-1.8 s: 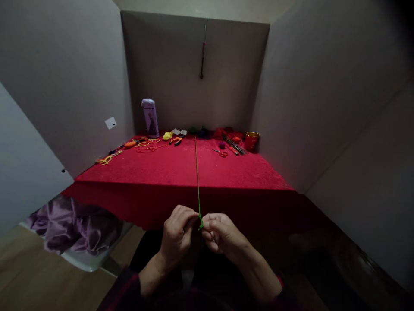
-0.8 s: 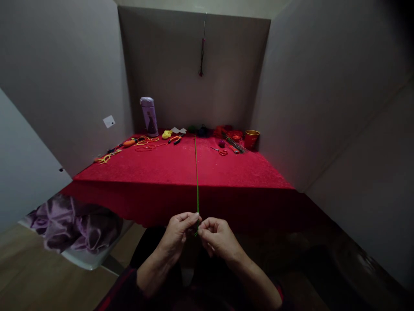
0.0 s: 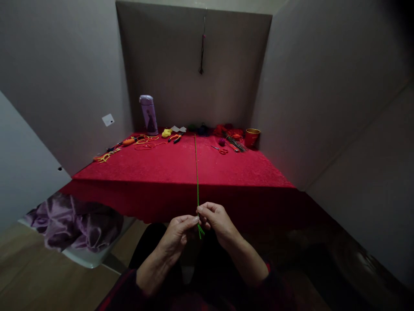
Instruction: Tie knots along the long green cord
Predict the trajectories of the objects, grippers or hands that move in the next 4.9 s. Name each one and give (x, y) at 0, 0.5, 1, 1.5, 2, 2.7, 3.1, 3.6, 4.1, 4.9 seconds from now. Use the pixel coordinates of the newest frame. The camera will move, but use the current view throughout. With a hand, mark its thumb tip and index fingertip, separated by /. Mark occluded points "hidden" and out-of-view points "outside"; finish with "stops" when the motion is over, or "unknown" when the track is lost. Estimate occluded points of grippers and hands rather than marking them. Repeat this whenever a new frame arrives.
left hand: (200, 218)/(203, 223) (198, 215)/(200, 220) (202, 224)/(203, 223) (200, 216)/(204, 220) (203, 223)/(202, 225) (200, 216)/(202, 218) (197, 215)/(197, 221) (196, 216)/(195, 225) (195, 220)/(195, 225) (192, 212)/(185, 218)
right hand: (197, 207)/(198, 214) (196, 222)/(195, 233) (197, 226)/(202, 240) (198, 228)/(198, 237) (196, 231)/(200, 243) (204, 214)/(200, 223) (192, 201)/(194, 207) (193, 199)/(196, 203) (195, 199)/(196, 201) (197, 196)/(197, 197)

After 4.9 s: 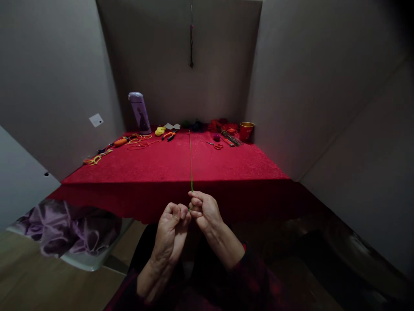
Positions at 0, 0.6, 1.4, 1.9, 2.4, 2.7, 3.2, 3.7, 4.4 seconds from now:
long green cord: (191, 173) (188, 165) (185, 158) (186, 141) stops
left hand: (186, 210)/(179, 216) (186, 179)/(186, 183) (182, 139)/(184, 141) (182, 130)/(183, 129) (186, 130)/(188, 131) (186, 129)/(187, 131) (186, 130)/(187, 132) (185, 129)/(187, 130) (185, 126)/(186, 128)
right hand: (192, 194)/(192, 194) (185, 193)/(187, 199) (188, 144)/(188, 148) (186, 148)/(185, 150) stops

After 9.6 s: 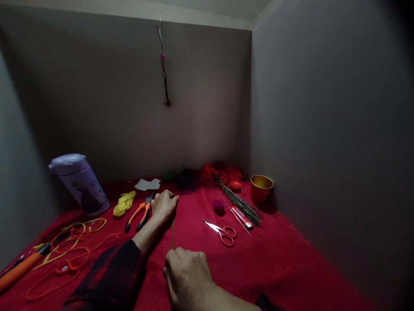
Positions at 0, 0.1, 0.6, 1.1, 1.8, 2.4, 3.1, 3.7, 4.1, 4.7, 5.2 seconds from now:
long green cord: (173, 238) (173, 238) (173, 238) (174, 237) (173, 237) (174, 238) (175, 240) (175, 240) (171, 288) (171, 297) (170, 303)
left hand: (175, 196)/(172, 198) (176, 196)/(172, 197) (171, 195)/(173, 198) (173, 196)/(173, 197) (171, 194)/(173, 197) (170, 195)/(172, 196) (181, 199)/(185, 201) (174, 211)/(169, 211) (171, 233)/(165, 232) (170, 234)/(171, 236) (177, 246)/(176, 252)
right hand: (170, 272)/(169, 271) (170, 272)/(169, 271) (171, 272)/(169, 272) (170, 270)/(170, 272) (169, 272)/(169, 272) (169, 272)/(169, 271) (170, 271)/(170, 271) (174, 252)/(174, 262) (183, 241)/(175, 238) (180, 241)/(177, 246) (179, 243)/(176, 247)

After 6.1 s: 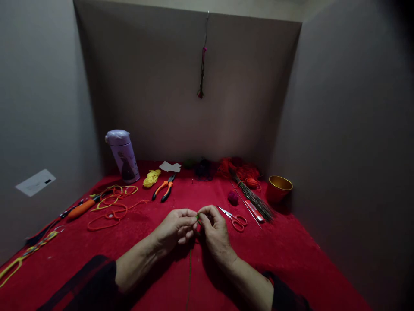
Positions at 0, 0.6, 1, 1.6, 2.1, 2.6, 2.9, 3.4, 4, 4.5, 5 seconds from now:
left hand: (199, 218)/(198, 220) (197, 214)/(195, 217) (199, 214)/(195, 216) (197, 211)/(192, 213) (198, 214)/(193, 212) (198, 214)/(195, 212) (199, 214)/(197, 215) (199, 211)/(196, 219) stops

